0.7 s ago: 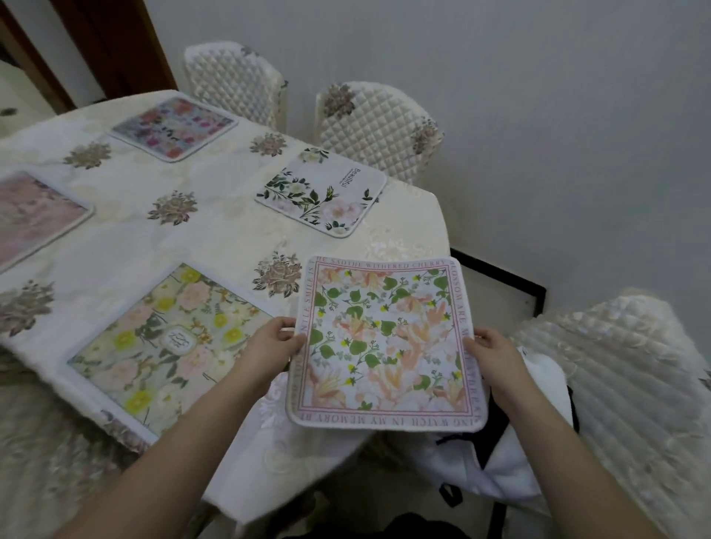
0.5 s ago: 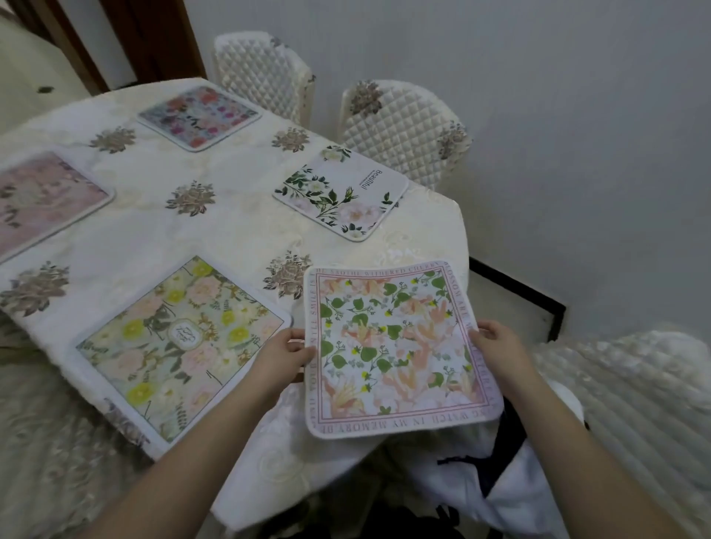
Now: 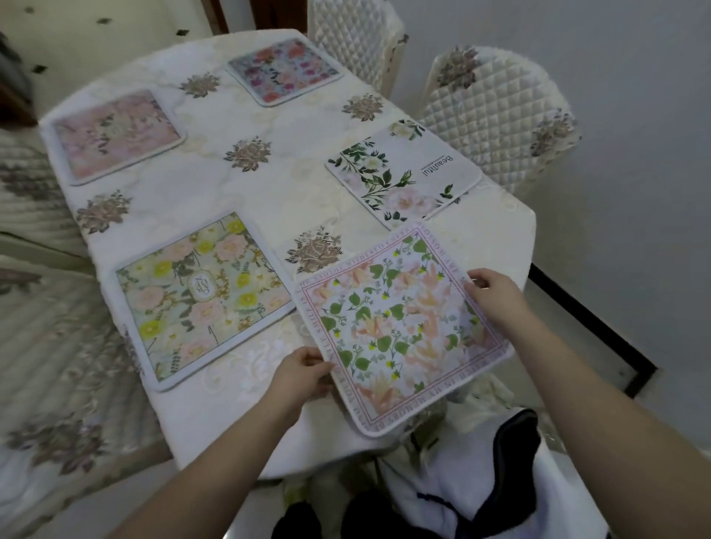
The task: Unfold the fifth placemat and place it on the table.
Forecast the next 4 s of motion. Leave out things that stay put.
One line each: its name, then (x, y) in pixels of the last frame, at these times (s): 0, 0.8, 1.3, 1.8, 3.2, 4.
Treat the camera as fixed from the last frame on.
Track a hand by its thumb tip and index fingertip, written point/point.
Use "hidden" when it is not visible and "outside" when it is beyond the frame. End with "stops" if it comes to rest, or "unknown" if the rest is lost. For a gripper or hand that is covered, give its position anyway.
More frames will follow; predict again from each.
pink-bordered lily print placemat: (402, 322) (386, 323) stops
left hand: (333, 362)/(329, 360) (324, 358)/(323, 363) (346, 323)/(337, 304) (344, 313)/(330, 285) (356, 373)/(340, 334) (349, 351)/(330, 334)
right hand: (467, 282)/(465, 277) (446, 283)/(441, 276) (400, 288)/(390, 270) (355, 287)/(347, 266) (427, 326)/(422, 301) (425, 336)/(427, 320)

